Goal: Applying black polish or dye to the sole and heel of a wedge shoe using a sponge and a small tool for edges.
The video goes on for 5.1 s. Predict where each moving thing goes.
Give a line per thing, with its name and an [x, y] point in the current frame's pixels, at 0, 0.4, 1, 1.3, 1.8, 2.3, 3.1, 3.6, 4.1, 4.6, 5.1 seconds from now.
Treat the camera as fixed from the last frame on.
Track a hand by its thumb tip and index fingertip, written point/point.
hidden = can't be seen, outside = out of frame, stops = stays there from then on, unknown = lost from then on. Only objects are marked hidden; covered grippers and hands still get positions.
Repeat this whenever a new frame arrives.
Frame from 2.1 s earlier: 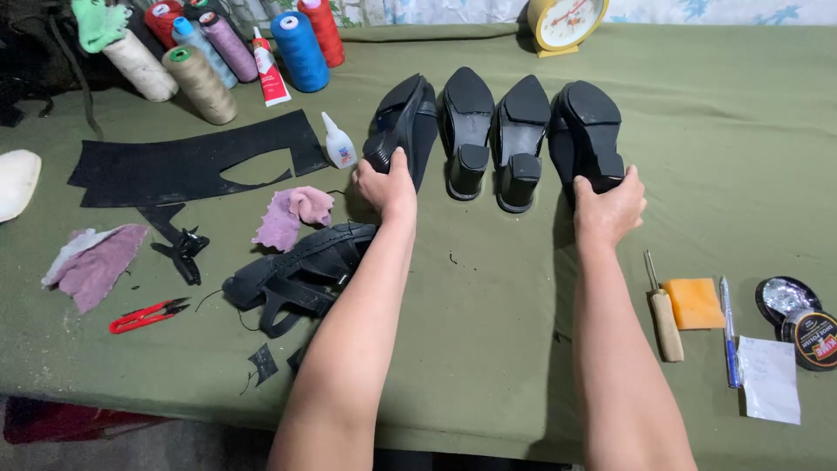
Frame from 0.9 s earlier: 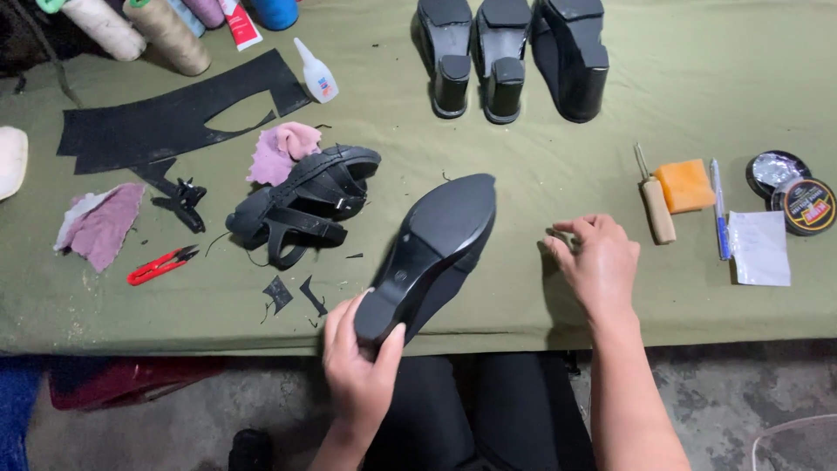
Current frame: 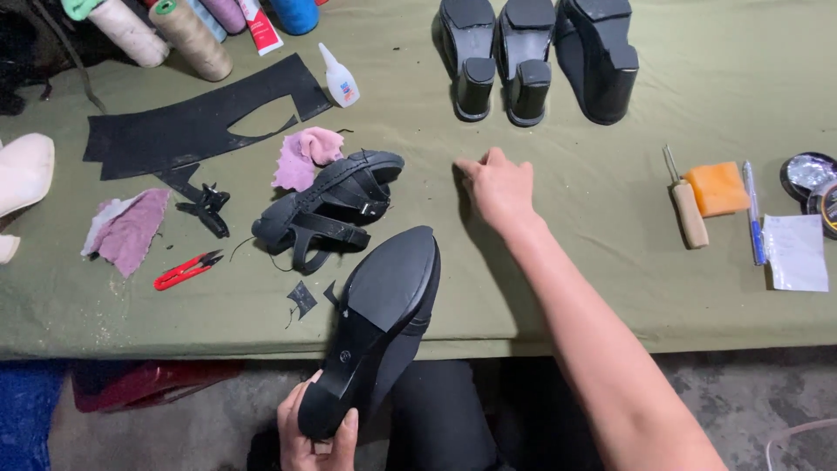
black wedge shoe: [377, 327] [435, 307] [537, 246] [533, 244] [537, 264] [542, 263] [540, 267] [537, 264] [536, 265] [536, 264] [530, 266]
left hand: [352, 409]/[321, 382] [402, 384]/[372, 350] [499, 305]/[480, 273] [497, 295]/[476, 264] [484, 311]/[457, 258] [494, 310]/[477, 273] [493, 307]/[478, 272] [494, 308]/[475, 272] [497, 312]/[470, 269] [494, 318]/[467, 271] [491, 318]/[464, 272]
right hand: [474, 174]/[456, 164] [624, 329]/[641, 338] [626, 358]/[625, 339] [602, 349]/[599, 331] [563, 322]/[569, 303] [557, 305]/[579, 278] [581, 303]/[592, 282] [545, 269]/[573, 237] [564, 245]/[569, 245] [560, 262]/[566, 239] [534, 264]/[536, 244]

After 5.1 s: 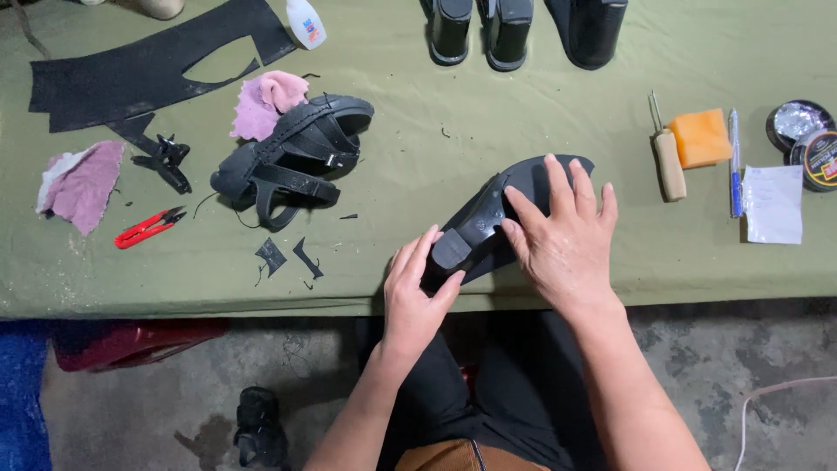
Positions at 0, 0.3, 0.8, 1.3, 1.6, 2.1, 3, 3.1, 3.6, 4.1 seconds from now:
black wedge shoe: [502, 220] [510, 219] [515, 221] [516, 219] [514, 219] [513, 220] [515, 207] stops
awl with wooden handle: [667, 156] [667, 156] [667, 156] [666, 153] [677, 169] [622, 237] [647, 220] [646, 220] [642, 223] [630, 225]
left hand: [461, 273]/[434, 225] [458, 276]/[432, 229] [458, 272]/[441, 235] [460, 274]/[440, 236] [458, 276]/[440, 238] [459, 280]/[440, 240] [476, 277]/[449, 249] [476, 276]/[446, 247] [463, 264]/[437, 235] [464, 270]/[441, 233]
right hand: [507, 218]/[511, 197] [633, 180]/[645, 151] [691, 183]/[712, 178] [661, 182]/[679, 177] [672, 207]/[680, 197] [624, 278]/[610, 240] [638, 248]/[656, 222] [637, 249]/[655, 223] [635, 250]/[654, 224] [625, 251]/[644, 225]

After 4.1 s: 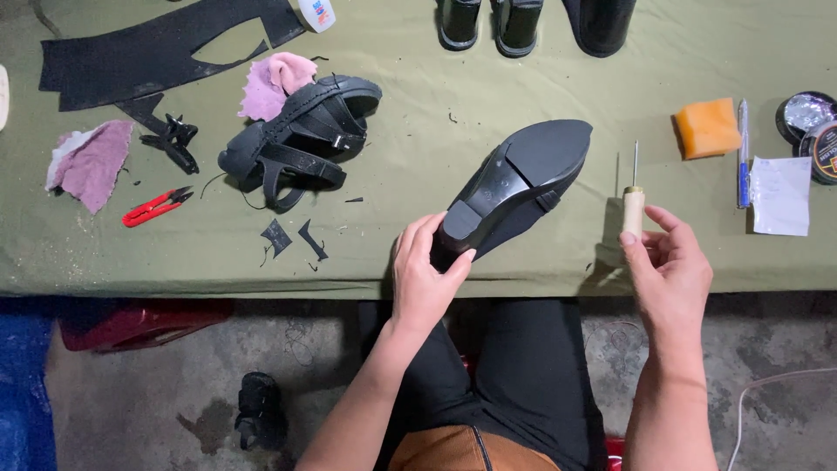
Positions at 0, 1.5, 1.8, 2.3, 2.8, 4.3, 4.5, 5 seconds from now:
awl with wooden handle: [633, 205] [615, 208] [628, 198] [625, 181] [626, 149] [643, 166] stops
left hand: [466, 252]/[444, 215] [458, 241]/[447, 213] [459, 239]/[443, 211] [461, 242]/[443, 212] [463, 242]/[440, 214] [456, 283]/[426, 245] [458, 276]/[425, 236] [470, 253]/[429, 213]
right hand: [627, 235]/[647, 210] [616, 240]/[627, 215] [622, 229]/[643, 203] [618, 211]/[637, 186] [620, 178]/[641, 155] [620, 192]/[661, 171] [638, 184]/[684, 164] [663, 139]/[705, 120]

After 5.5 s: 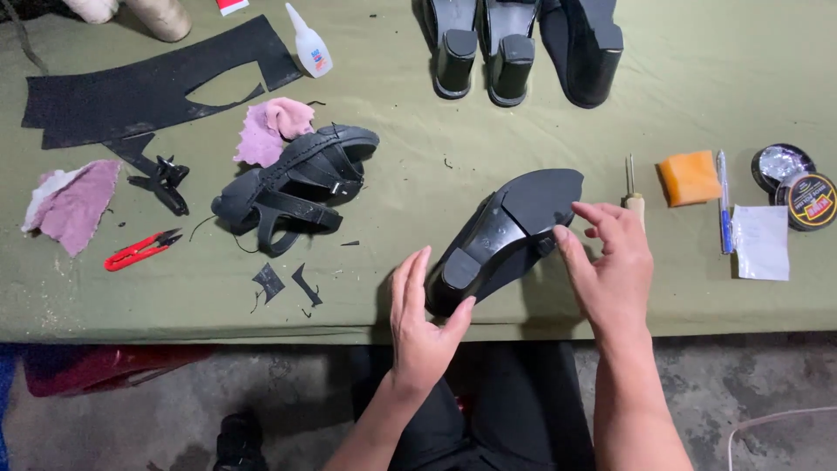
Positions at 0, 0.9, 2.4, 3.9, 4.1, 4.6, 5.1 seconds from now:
left hand: [466, 293]/[426, 252] [472, 295]/[431, 246] [462, 306]/[422, 257] [467, 299]/[432, 252] [471, 298]/[434, 252] [478, 305]/[432, 251] [477, 302]/[443, 260]
right hand: [559, 231]/[573, 208] [523, 219]/[532, 211] [537, 214]/[535, 214] [531, 245]/[534, 217] [521, 268]/[519, 244] [584, 271]/[591, 248] [564, 260]/[570, 239]

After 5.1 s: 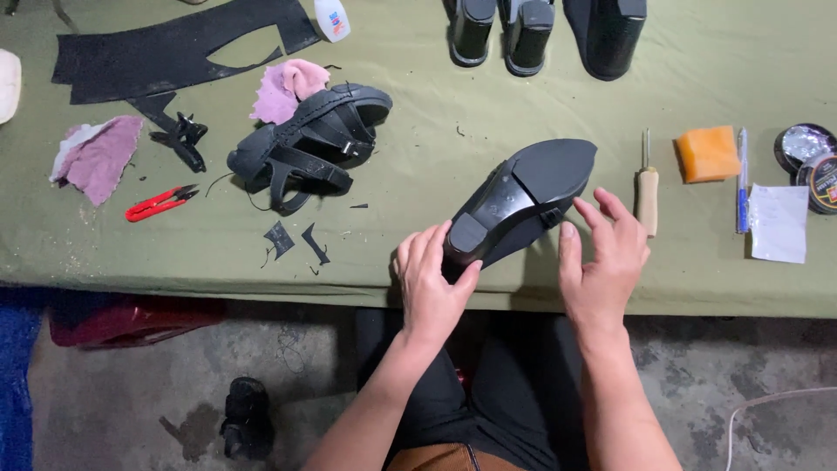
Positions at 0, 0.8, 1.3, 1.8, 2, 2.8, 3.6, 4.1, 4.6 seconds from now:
black wedge shoe: [521, 205] [511, 201] [514, 199] [512, 194] [512, 194] [506, 197] [514, 197] stops
orange sponge: [708, 153] [708, 153] [708, 153] [722, 145] [735, 152] [583, 141] [607, 182] [545, 186] [506, 249]
left hand: [479, 266]/[448, 223] [478, 268]/[451, 228] [464, 251]/[443, 213] [455, 244]/[441, 204] [457, 244]/[443, 202] [459, 248]/[443, 207] stops
right hand: [568, 224]/[575, 202] [560, 180]/[561, 151] [690, 190]/[704, 184] [724, 164]/[751, 137] [730, 170]/[762, 140] [593, 162]/[601, 130] [616, 199]/[634, 164] [558, 208]/[565, 166] [523, 271]/[516, 246]

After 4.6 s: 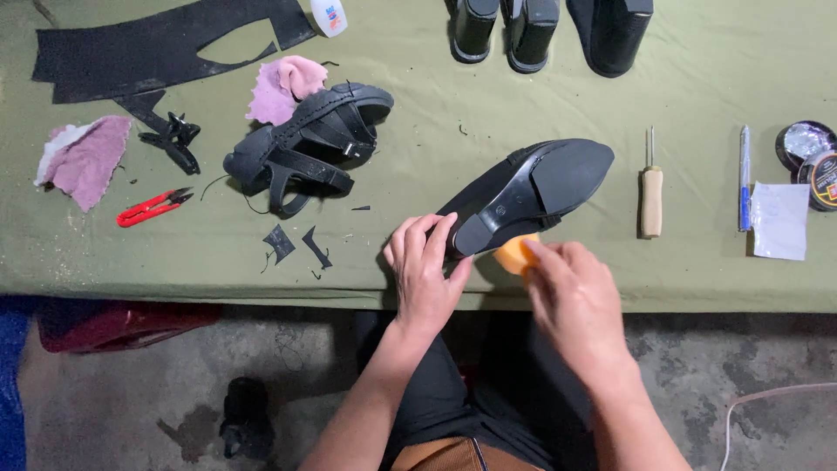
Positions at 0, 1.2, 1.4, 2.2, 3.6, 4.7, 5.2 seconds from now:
orange sponge: [517, 254] [635, 124] [651, 149] [600, 185] [513, 253] [546, 262] [551, 259]
left hand: [465, 257]/[452, 216] [464, 268]/[458, 231] [459, 264]/[456, 228] [482, 262]/[459, 222] [467, 267]/[451, 229] [490, 253]/[459, 212] [485, 241]/[465, 212]
right hand: [533, 276]/[526, 251] [668, 134]/[643, 110] [668, 165]/[668, 134] [609, 189]/[619, 175] [507, 265]/[509, 248] [559, 269]/[558, 248] [563, 266]/[563, 245]

